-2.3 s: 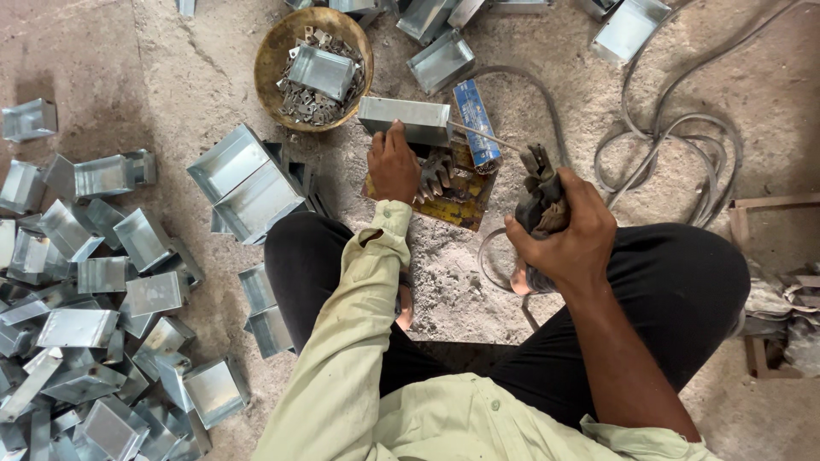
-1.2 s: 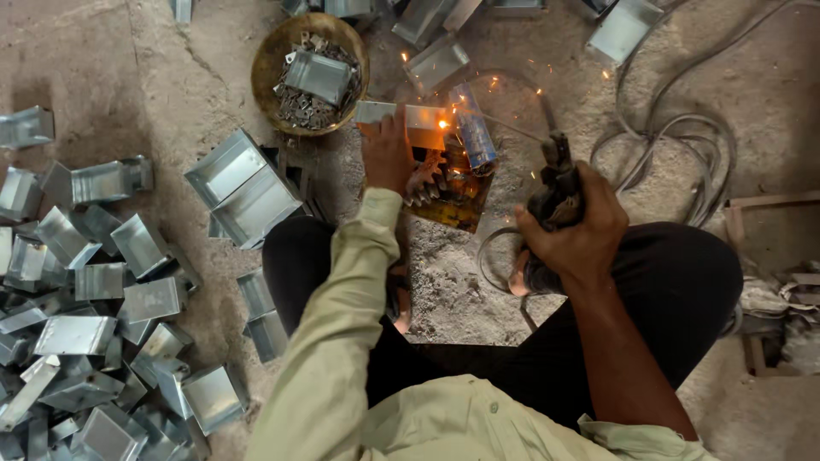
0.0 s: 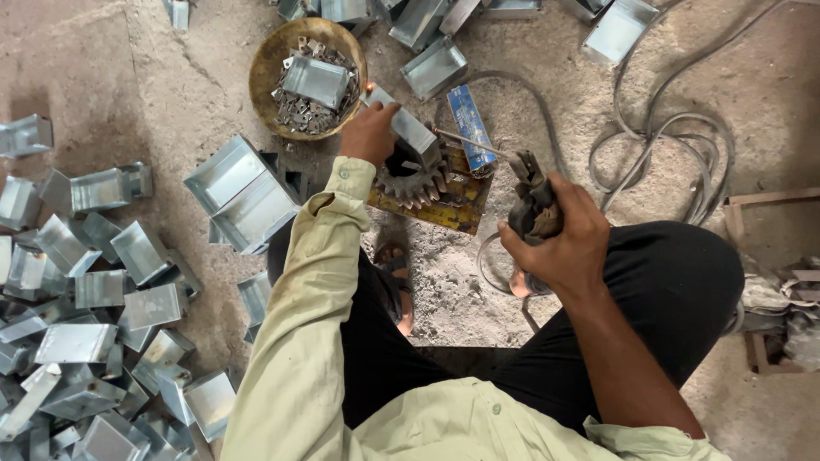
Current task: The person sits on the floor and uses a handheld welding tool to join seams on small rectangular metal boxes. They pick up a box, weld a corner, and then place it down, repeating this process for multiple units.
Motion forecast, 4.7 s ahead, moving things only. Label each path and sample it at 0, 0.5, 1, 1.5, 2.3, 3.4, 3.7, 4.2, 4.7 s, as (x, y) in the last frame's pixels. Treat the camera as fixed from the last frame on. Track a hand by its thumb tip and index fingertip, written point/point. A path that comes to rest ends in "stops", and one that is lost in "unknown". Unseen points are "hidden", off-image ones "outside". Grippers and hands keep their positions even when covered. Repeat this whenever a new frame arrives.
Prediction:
welding electrode holder: (534, 202) (528, 205) (527, 206) (530, 203) (535, 205) (573, 161) (556, 165) (586, 167) (576, 176)
small rectangular metal box: (401, 125) (399, 118) (400, 117) (400, 117) (400, 117) outside hidden hidden hidden
small rectangular metal box: (258, 334) (258, 334) (258, 334) (258, 334) (258, 334) (258, 334) (258, 334) (237, 333) (358, 122)
left hand: (393, 132)/(396, 105) (374, 118)/(368, 100) (376, 118)/(370, 103) (373, 117)/(371, 98) (379, 120)/(377, 100) (237, 360)/(217, 370) (311, 354)/(314, 349) (225, 349)/(226, 341) (360, 150)/(335, 112)
right hand: (505, 223)/(546, 174) (503, 228)/(540, 178) (502, 228)/(538, 179) (504, 226)/(537, 186) (509, 225)/(547, 173) (550, 192)/(577, 176) (523, 192)/(551, 162) (548, 187)/(587, 156) (538, 191)/(603, 153)

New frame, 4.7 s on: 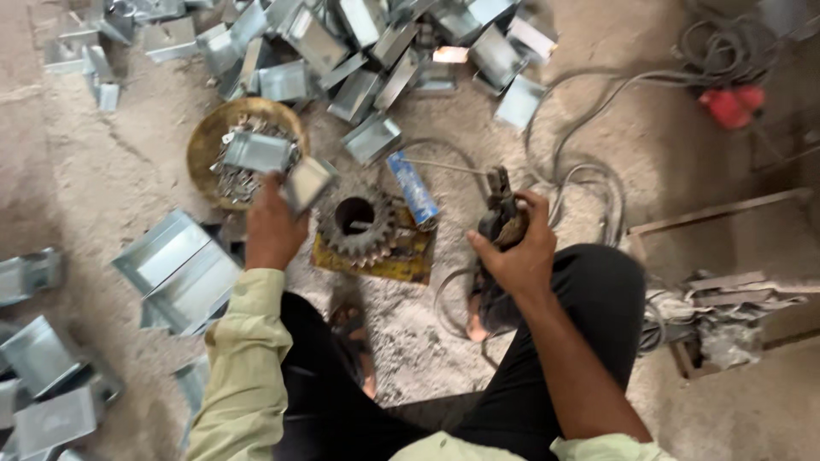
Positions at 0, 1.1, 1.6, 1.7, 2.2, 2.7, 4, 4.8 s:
welding electrode holder: (502, 215) (473, 221) (469, 220) (475, 222) (484, 212) (472, 198) (482, 208) (482, 212)
small rectangular metal box: (307, 183) (354, 194) (342, 191) (343, 196) (357, 194) stops
left hand: (307, 210)/(281, 177) (356, 205)/(355, 176) (322, 198)/(313, 172) (321, 205)/(311, 186) (456, 315)/(454, 307) (536, 378)/(534, 364) (306, 188)/(298, 173) (304, 188)/(299, 174)
right hand: (474, 231)/(519, 195) (450, 242)/(481, 193) (451, 241)/(478, 192) (450, 240)/(479, 192) (454, 229)/(493, 181) (454, 222)/(497, 176) (459, 228)/(480, 197) (459, 230)/(484, 190)

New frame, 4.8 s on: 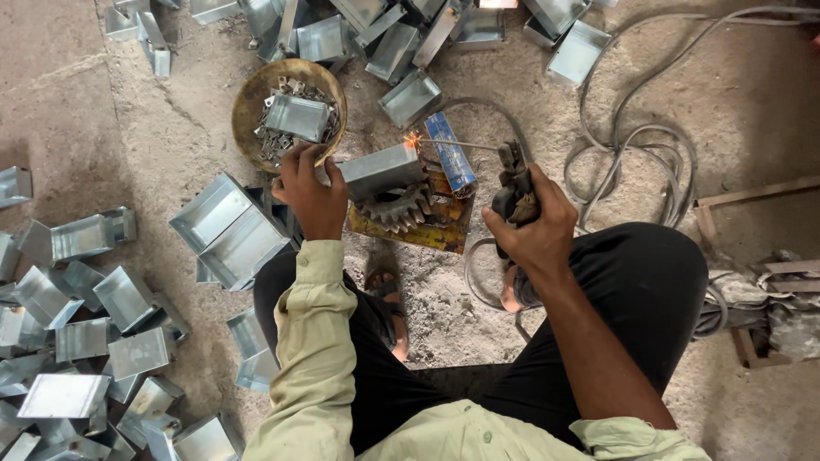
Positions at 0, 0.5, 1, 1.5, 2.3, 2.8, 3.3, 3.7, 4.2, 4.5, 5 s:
welding electrode holder: (515, 190) (510, 187) (509, 186) (518, 184) (521, 183) (499, 203) (493, 215) stops
small rectangular metal box: (381, 172) (381, 172) (381, 172) (382, 167) (359, 151) (359, 164) stops
left hand: (330, 161)/(324, 147) (332, 160)/(325, 148) (330, 162)/(324, 149) (345, 163)/(334, 137) (350, 154)/(338, 151) (356, 168)/(354, 163) (360, 162)/(363, 165) stops
right hand: (488, 210)/(519, 166) (484, 209)/(512, 167) (483, 210)/(511, 173) (486, 204)/(519, 163) (485, 204)/(525, 167) (474, 226)/(506, 187) (471, 237)/(499, 194) stops

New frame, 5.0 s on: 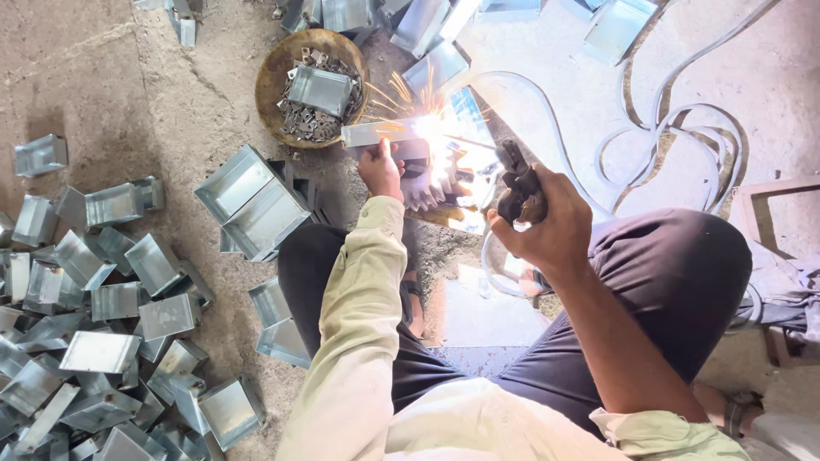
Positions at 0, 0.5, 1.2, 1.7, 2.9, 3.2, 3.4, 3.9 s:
welding electrode holder: (519, 187) (517, 187) (546, 158) (540, 175) (531, 177) stops
small rectangular metal box: (384, 137) (382, 134) (398, 133) (412, 136) (406, 152) (406, 152) (406, 152) hidden
left hand: (384, 140)/(387, 145) (385, 139)/(388, 142) (409, 163)/(410, 155) (401, 127)/(403, 123) (369, 136)/(360, 126) (364, 135)/(356, 127) (364, 136)/(357, 127) (360, 131)/(341, 114)
right hand: (495, 211)/(530, 167) (495, 210)/(526, 167) (512, 188)/(558, 144) (510, 196)/(551, 149) (501, 200)/(534, 161) (501, 200)/(532, 162) (502, 200)/(526, 171) (503, 196)/(534, 159)

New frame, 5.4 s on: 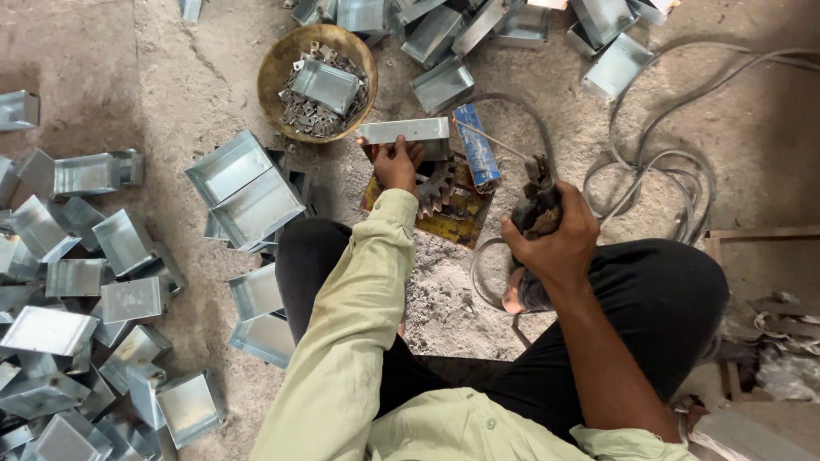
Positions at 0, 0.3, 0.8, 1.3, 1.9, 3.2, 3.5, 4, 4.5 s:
welding electrode holder: (538, 201) (532, 201) (531, 198) (541, 195) (540, 195) (570, 184) (562, 165) (559, 169) (552, 165)
small rectangular metal box: (404, 134) (405, 134) (403, 136) (405, 136) (405, 137) (412, 144) (210, 97) outside hidden
small rectangular metal box: (256, 292) (256, 292) (256, 292) (256, 292) (256, 292) (256, 292) (256, 292) (256, 292) (260, 312)
left hand: (400, 138)/(402, 139) (403, 138)/(405, 139) (406, 139)/(406, 142) (404, 139)/(407, 143) (405, 139)/(408, 146) (398, 137)/(402, 140) (204, 132)/(208, 122) (281, 337)/(288, 323) (288, 307)/(284, 300)
right hand: (506, 217)/(546, 186) (504, 219)/(541, 188) (506, 219)/(536, 191) (510, 215)/(543, 185) (512, 215)/(543, 185) (530, 198)/(563, 182) (532, 190)/(557, 171) (531, 191)/(555, 173) (527, 186)/(549, 169)

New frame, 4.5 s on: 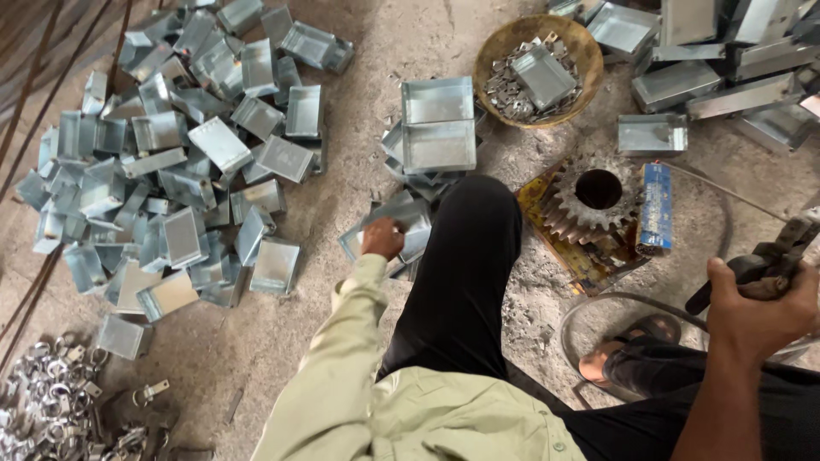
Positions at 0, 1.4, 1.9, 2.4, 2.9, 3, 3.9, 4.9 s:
welding electrode holder: (766, 266) (753, 289) (753, 284) (750, 286) (755, 285) (753, 285) (774, 300) (754, 292)
small rectangular metal box: (400, 220) (645, 179) (632, 172) (632, 172) (632, 172) (632, 172) (636, 154) (613, 158)
left hand: (400, 234)/(399, 227) (625, 177)/(647, 139) (631, 107)/(636, 85) (628, 109)/(631, 94) (623, 111)/(625, 93) (625, 105)/(625, 84) (625, 153)/(620, 144) (603, 162)/(604, 169)
right hand: (719, 270)/(760, 268) (709, 286)/(796, 270) (707, 288)/(783, 270) (707, 284)/(785, 270) (712, 286)/(788, 274) (714, 287)/(785, 274) (723, 294)/(811, 289) (708, 292)/(764, 286)

